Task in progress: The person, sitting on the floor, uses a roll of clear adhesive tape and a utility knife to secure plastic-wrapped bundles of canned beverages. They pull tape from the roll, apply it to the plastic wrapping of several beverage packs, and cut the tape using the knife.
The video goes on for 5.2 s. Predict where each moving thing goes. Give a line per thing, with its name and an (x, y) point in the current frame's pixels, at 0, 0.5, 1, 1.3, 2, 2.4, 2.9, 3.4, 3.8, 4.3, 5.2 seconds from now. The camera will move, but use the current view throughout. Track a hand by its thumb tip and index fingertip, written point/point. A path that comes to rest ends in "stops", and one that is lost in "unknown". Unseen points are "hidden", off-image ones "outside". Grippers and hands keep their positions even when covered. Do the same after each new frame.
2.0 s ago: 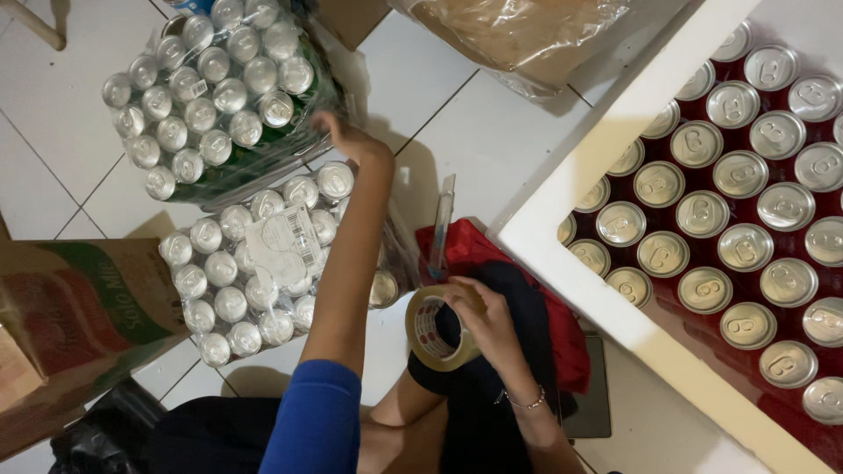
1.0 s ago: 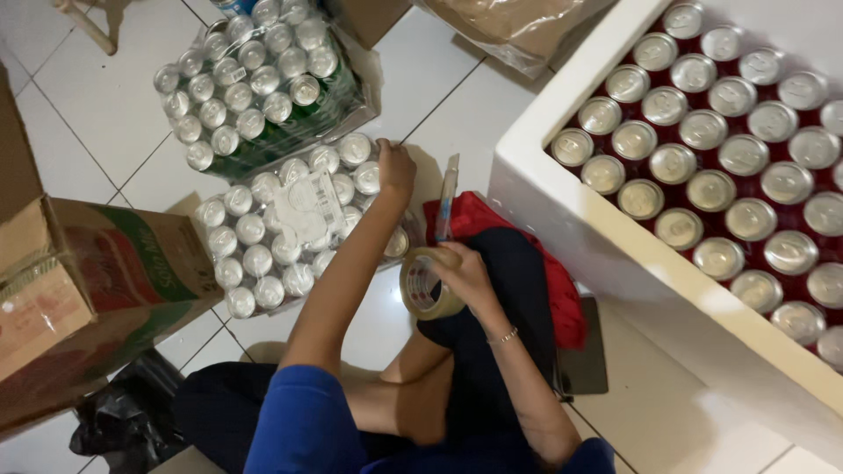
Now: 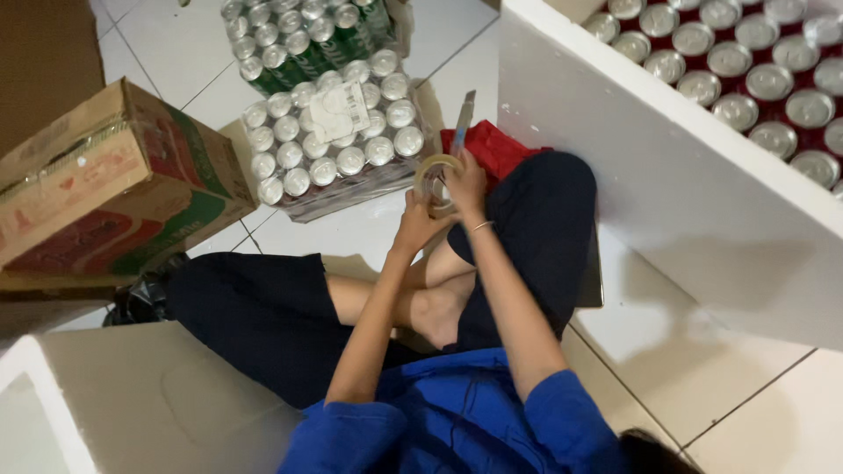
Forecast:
roll of clear adhesive tape: (439, 183) (424, 202) (391, 227) (396, 223) (400, 228) (392, 229) (389, 226) (385, 226) (385, 224) (384, 223) (319, 239)
clear and blue utility knife: (462, 124) (462, 124) (462, 124) (462, 124) (455, 123) (448, 136) (456, 141) (428, 206) (421, 201) (413, 196) (370, 221)
left hand: (472, 212)/(445, 201) (452, 225)/(427, 232) (407, 231)/(380, 253) (419, 235)/(391, 250) (434, 230)/(413, 223) (423, 229)/(401, 205) (423, 229)/(413, 205) (415, 214)/(409, 205) (414, 215)/(413, 204) (413, 217)/(412, 208) (310, 228)/(316, 211)
right hand: (440, 162)/(461, 141) (433, 187)/(431, 177) (416, 160)/(423, 165) (432, 151)/(434, 163) (442, 138)/(475, 102) (437, 148)/(459, 119) (447, 151)/(462, 145) (433, 226)/(433, 204) (435, 222)/(431, 201) (430, 218)/(425, 199) (434, 213)/(467, 173)

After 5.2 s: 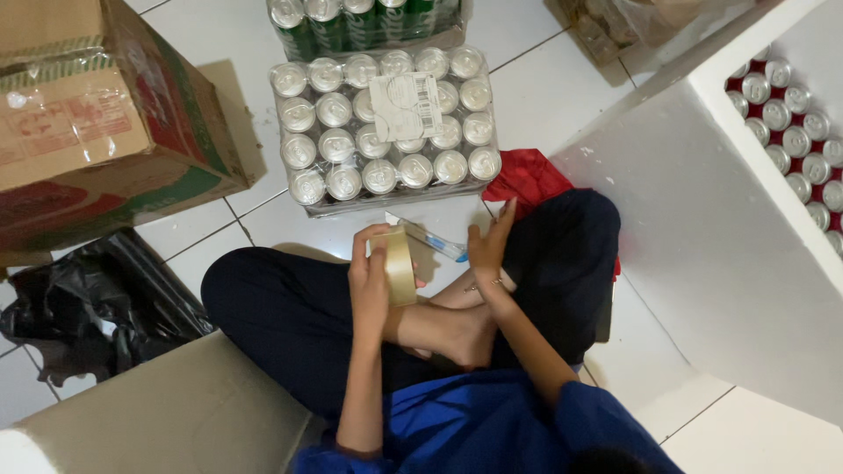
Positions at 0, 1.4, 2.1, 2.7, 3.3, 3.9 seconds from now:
roll of clear adhesive tape: (393, 266) (409, 269) (410, 271) (409, 244) (408, 244) (429, 282)
left hand: (385, 252)/(390, 232) (406, 263)/(405, 250) (426, 262)/(425, 244) (413, 242)/(408, 223) (413, 243)/(409, 232) (403, 251)/(392, 243)
right hand: (474, 231)/(520, 200) (726, 333)/(749, 351) (666, 266)/(671, 261) (611, 240)/(608, 219) (406, 293)/(412, 272) (433, 298)/(431, 304)

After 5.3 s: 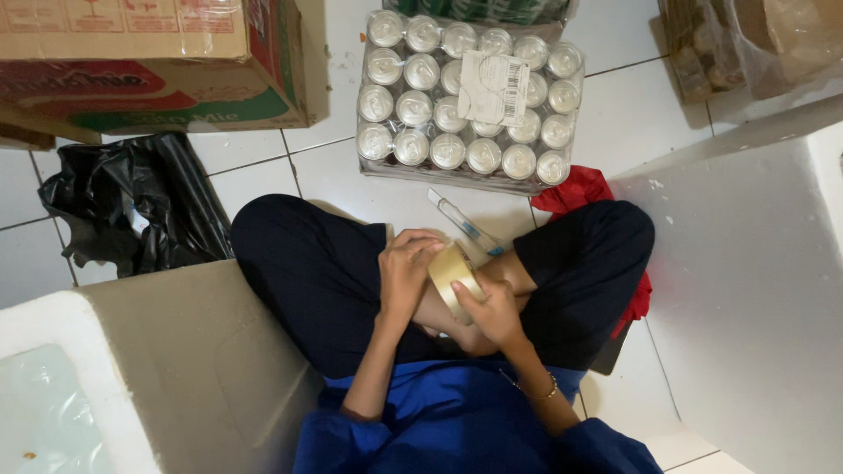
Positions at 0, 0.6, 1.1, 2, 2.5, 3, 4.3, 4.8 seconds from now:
roll of clear adhesive tape: (456, 282) (457, 279) (452, 267) (447, 264) (454, 251) (457, 248) (438, 246) (438, 246)
left hand: (442, 251)/(444, 250) (437, 257)/(439, 258) (435, 253)/(437, 254) (471, 285)/(479, 282) (351, 292)/(338, 281) (440, 259)/(377, 215) (398, 159)/(397, 162) (447, 151)/(452, 152)
right hand: (452, 288)/(462, 296) (448, 274)/(462, 285) (447, 274)/(458, 287) (432, 304)/(447, 278) (445, 279)/(461, 258) (441, 273)/(453, 256) (393, 208)/(393, 199) (429, 204)/(430, 203)

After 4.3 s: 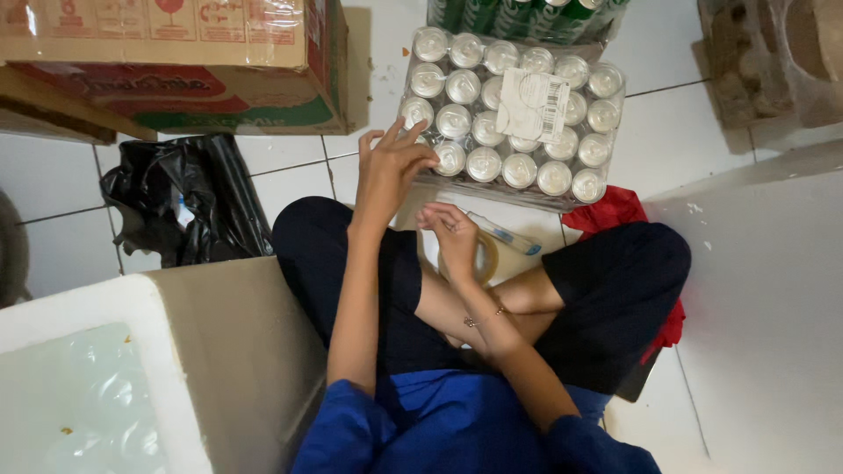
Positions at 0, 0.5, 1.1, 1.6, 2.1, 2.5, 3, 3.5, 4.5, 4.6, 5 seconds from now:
left hand: (439, 170)/(438, 173) (486, 164)/(491, 166) (520, 162)/(520, 161) (513, 157)/(513, 154) (520, 165)/(512, 160) (516, 166)/(510, 159) (524, 156)/(510, 99) (519, 164)/(506, 120) (467, 232)/(443, 179) (465, 235)/(443, 181) (448, 239)/(439, 207)
right hand: (427, 217)/(428, 209) (462, 215)/(463, 215) (483, 211)/(485, 211) (482, 198)/(485, 197) (483, 214)/(482, 215) (487, 214)/(482, 211) (484, 192)/(482, 198) (520, 224)/(519, 225) (454, 282)/(462, 264) (445, 285)/(454, 274) (464, 298)/(469, 285)

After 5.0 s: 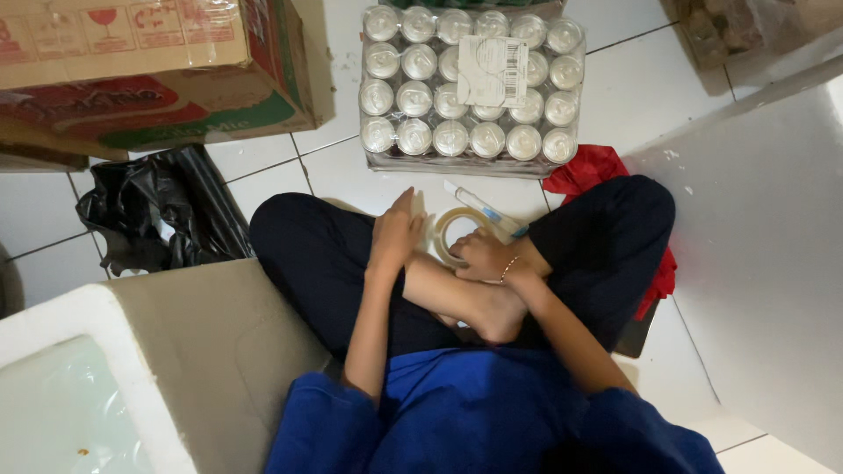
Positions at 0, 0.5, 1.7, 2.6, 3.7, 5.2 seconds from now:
roll of clear adhesive tape: (462, 237) (481, 223) (503, 284) (505, 234) (493, 259) (467, 280)
left hand: (425, 221)/(412, 191) (447, 223)/(447, 196) (491, 354)/(491, 349) (492, 266)/(474, 179) (485, 333)/(470, 204) (457, 262)/(450, 250)
right hand: (450, 278)/(454, 265) (519, 222)/(498, 223) (532, 384)/(524, 341) (547, 283)/(537, 266) (499, 306)/(514, 314) (493, 308)/(470, 332)

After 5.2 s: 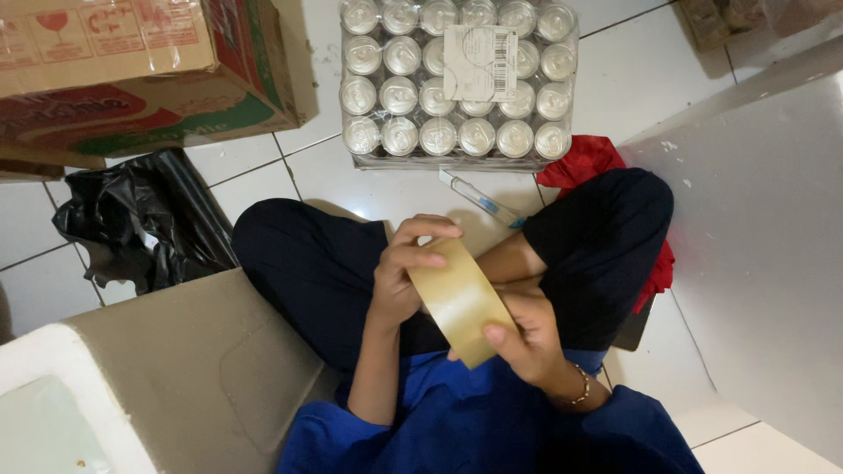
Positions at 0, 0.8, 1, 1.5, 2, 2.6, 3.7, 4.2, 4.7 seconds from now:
roll of clear adhesive tape: (460, 300) (444, 284) (449, 284) (446, 232) (446, 212) (445, 211) (459, 183) (445, 182) (453, 173)
left hand: (449, 279)/(441, 268) (439, 263)/(428, 252) (442, 256)/(430, 245) (420, 222)/(432, 212) (427, 213)/(438, 216) (443, 242)/(439, 227) (460, 253)/(434, 207) (463, 253)/(416, 192) (462, 244)/(426, 191)
right hand: (486, 336)/(464, 354) (458, 321)/(447, 315) (463, 331)/(443, 304) (448, 287)/(457, 243) (458, 269)/(455, 219) (459, 275)/(454, 217) (456, 239)/(468, 182) (461, 214)/(457, 184) (443, 228)/(453, 164)

